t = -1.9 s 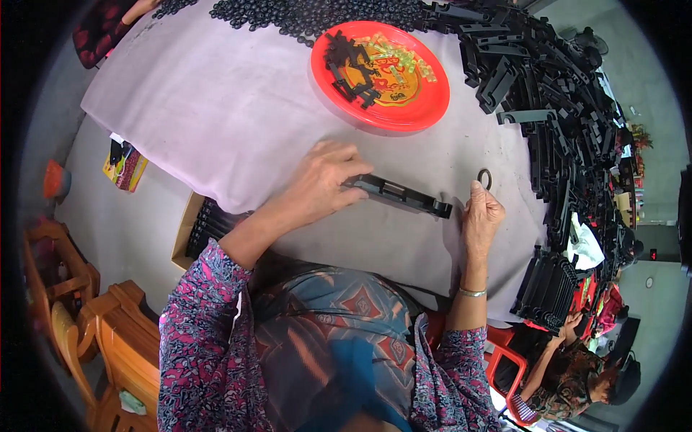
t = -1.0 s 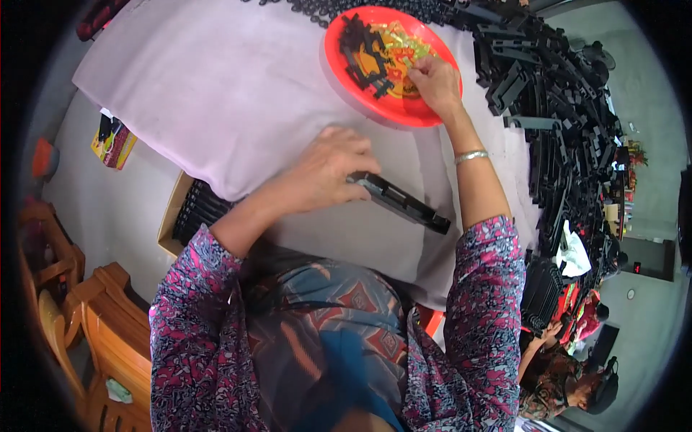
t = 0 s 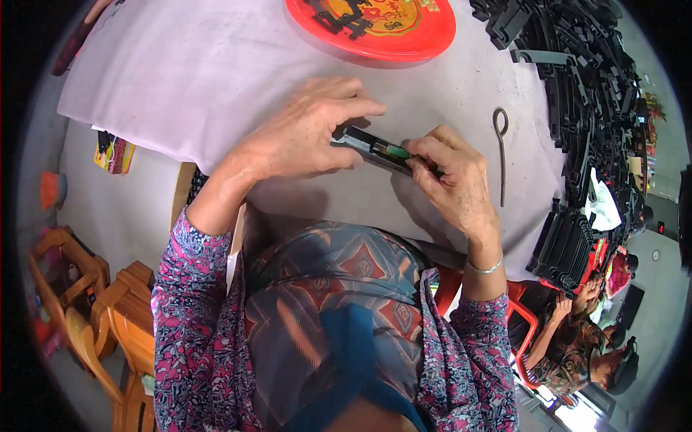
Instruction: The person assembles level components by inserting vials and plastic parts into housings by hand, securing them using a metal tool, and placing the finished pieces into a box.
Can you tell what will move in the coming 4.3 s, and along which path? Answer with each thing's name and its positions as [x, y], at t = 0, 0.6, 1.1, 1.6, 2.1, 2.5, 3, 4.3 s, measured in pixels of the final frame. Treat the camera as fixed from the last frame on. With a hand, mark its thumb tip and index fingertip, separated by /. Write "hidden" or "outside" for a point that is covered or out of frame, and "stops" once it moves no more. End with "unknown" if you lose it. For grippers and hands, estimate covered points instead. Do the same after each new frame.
long black plastic level housing: [385, 152] [382, 151] [383, 152] [387, 156] [385, 157] [388, 158] [397, 159] [372, 159]
metal rod tool with ring handle: [502, 154] [502, 154] [502, 154] [500, 154] [495, 154] [501, 162] [494, 169] [406, 159]
left hand: [352, 155]/[374, 116] [371, 143]/[382, 144] [377, 145]/[383, 141] [372, 144]/[380, 127] [365, 164]/[377, 141] [368, 159]/[379, 141] [374, 166]/[395, 141] [367, 168]/[400, 142]
right hand: [419, 165]/[413, 152] [403, 161]/[397, 145] [396, 154]/[399, 144] [498, 132]/[504, 127] [497, 141]/[498, 139] [504, 152]/[503, 148] [480, 151]/[484, 152] [389, 160]/[393, 149]

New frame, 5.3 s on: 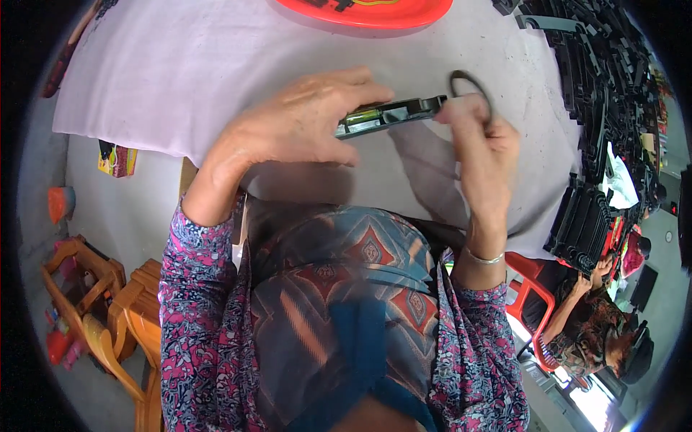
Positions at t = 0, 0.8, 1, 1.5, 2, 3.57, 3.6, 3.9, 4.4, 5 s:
long black plastic level housing: [368, 119] [359, 122] [362, 121] [361, 123] [364, 121] [373, 121] [372, 119] [359, 119] [345, 110] [337, 108]
metal rod tool with ring handle: [467, 119] [472, 97] [464, 102] [445, 98] [430, 92] [469, 89] [477, 84] [465, 102] [444, 107] [451, 115]
left hand: [346, 152]/[385, 96] [348, 139]/[372, 103] [349, 139]/[372, 104] [348, 138]/[373, 108] [351, 136]/[373, 107] [348, 134]/[371, 102] [345, 136]/[367, 102] [353, 140]/[360, 101] [345, 117]/[339, 86] [340, 116]/[330, 84]
right hand: [453, 106]/[440, 118] [542, 57]/[485, 98] [529, 53]/[474, 99] [507, 41]/[460, 87] [481, 31]/[432, 94] [510, 43]/[474, 80] [518, 44]/[484, 80] [486, 64]/[468, 76] [466, 69]/[449, 81] [471, 65]/[448, 100]

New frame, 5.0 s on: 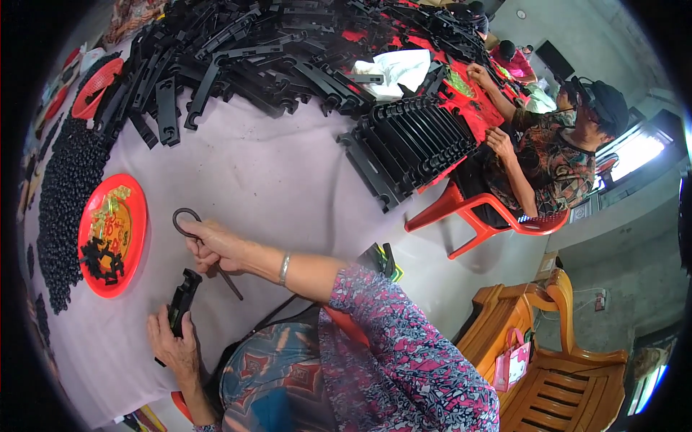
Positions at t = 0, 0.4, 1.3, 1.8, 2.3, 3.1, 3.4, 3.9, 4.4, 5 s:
metal rod tool with ring handle: [209, 255] [208, 253] [199, 255] [202, 255] [207, 256] [212, 244] [213, 244] [215, 240] [205, 232] [221, 239]
small green level vial: hidden hidden hidden hidden [177, 317] [173, 305] [171, 308] [173, 306] [176, 306] [178, 302]
left hand: [182, 316]/[162, 306] [181, 316]/[161, 306] [177, 314]/[158, 306] [179, 314]/[159, 306] [183, 323]/[166, 306] [184, 313]/[175, 296] [177, 325]/[162, 308] [180, 323]/[168, 309] [182, 329]/[167, 315] [180, 330]/[165, 318]
right hand: [181, 219]/[198, 250] [177, 216]/[199, 248] [177, 231]/[183, 240] [178, 233]/[186, 241] [181, 235]/[189, 242] [195, 218]/[194, 219] [195, 218]/[194, 219] [198, 214]/[197, 215] [200, 226]/[205, 227] [202, 219]/[208, 213]

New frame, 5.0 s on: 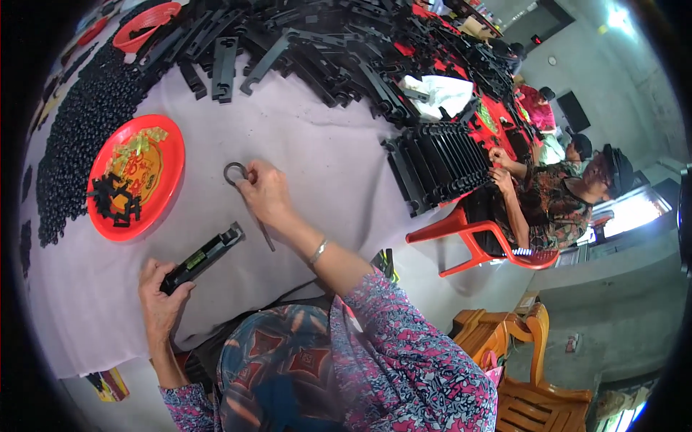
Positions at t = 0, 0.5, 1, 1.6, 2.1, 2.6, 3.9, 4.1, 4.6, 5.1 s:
long black plastic level housing: [195, 262] [201, 263] [202, 256] [204, 263] [203, 270] [204, 272] [186, 274] stops
metal rod tool with ring handle: [252, 206] [271, 194] [269, 188] [268, 190] [257, 196] stops
small green level vial: [195, 259] [202, 259] [202, 252] [204, 259] [203, 267] [207, 268] [189, 269] stops
small black plastic clip: hidden hidden hidden hidden hidden hidden [159, 234] [167, 230] [193, 238] [222, 243]
left hand: [187, 289]/[172, 273] [204, 278]/[188, 261] [203, 269]/[188, 251] [203, 276]/[190, 256] [204, 286]/[191, 267] [210, 291]/[197, 271] [153, 239]/[154, 225] [158, 243]/[156, 229] [186, 254]/[181, 238] [201, 278]/[182, 250]
right hand: [238, 181]/[245, 178] [263, 173]/[265, 164] [259, 166]/[263, 156] [260, 169]/[264, 160] [236, 144]/[236, 145] [151, 176]/[146, 173] [171, 234]/[155, 231] [176, 225]/[166, 211] [198, 229]/[199, 223] [226, 232]/[232, 233]

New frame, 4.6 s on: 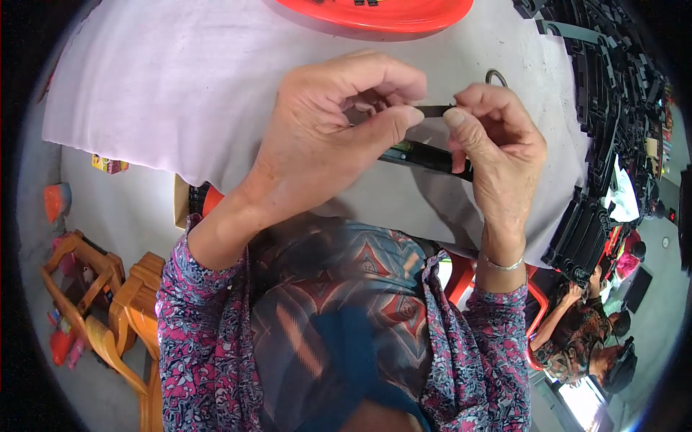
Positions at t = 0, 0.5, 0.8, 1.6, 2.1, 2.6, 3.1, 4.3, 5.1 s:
long black plastic level housing: [396, 152] [396, 152] [385, 154] [375, 163] [392, 156] [394, 157] [395, 147] [385, 149] [388, 146]
small black plastic clip: [434, 111] [444, 143] [417, 157] [401, 150] [401, 150] [400, 147] [403, 140] [385, 146] [388, 144]
left hand: [408, 120]/[420, 95] [380, 156]/[396, 105] [369, 165]/[374, 137] [371, 174]/[375, 143] [354, 176]/[383, 159] [348, 172]/[382, 156] [353, 171]/[388, 151] [355, 173]/[371, 159] [355, 165]/[377, 149]
right hand: [447, 109]/[452, 103] [467, 144]/[468, 150] [438, 157]/[438, 163] [422, 146]/[424, 156] [426, 144]/[431, 151] [426, 141]/[428, 144] [416, 156]/[426, 139] [396, 167]/[394, 154] [398, 162]/[397, 151]

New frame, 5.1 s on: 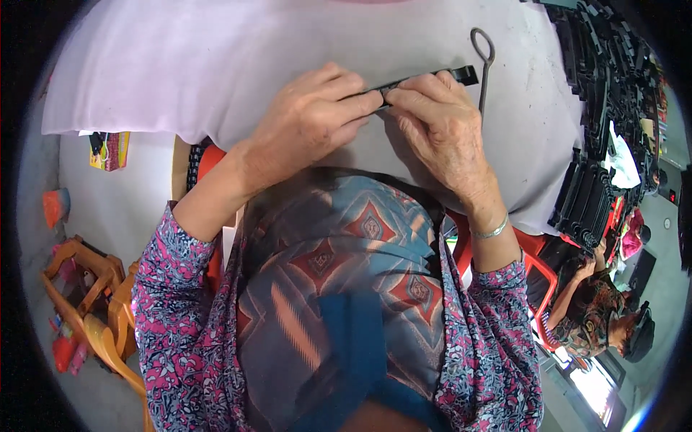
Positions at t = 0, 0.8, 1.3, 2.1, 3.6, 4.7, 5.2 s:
long black plastic level housing: [386, 93] [397, 112] [394, 114] [394, 114] [396, 109] [383, 109] [383, 106]
metal rod tool with ring handle: [483, 87] [482, 92] [484, 92] [502, 78] [479, 85] [488, 87] [486, 78]
small black plastic clip: [386, 94] [395, 109] [387, 109] hidden hidden hidden hidden
left hand: [355, 117]/[375, 99] [364, 121]/[377, 105] [375, 125]/[391, 114] [372, 126]/[392, 112] [379, 123]/[395, 112] stops
right hand: [397, 111]/[395, 100] [487, 82]/[493, 85] [486, 73]/[486, 84] [536, 49]/[499, 85] [471, 44]/[464, 93] [512, 53]/[481, 92] [497, 36]/[472, 79]

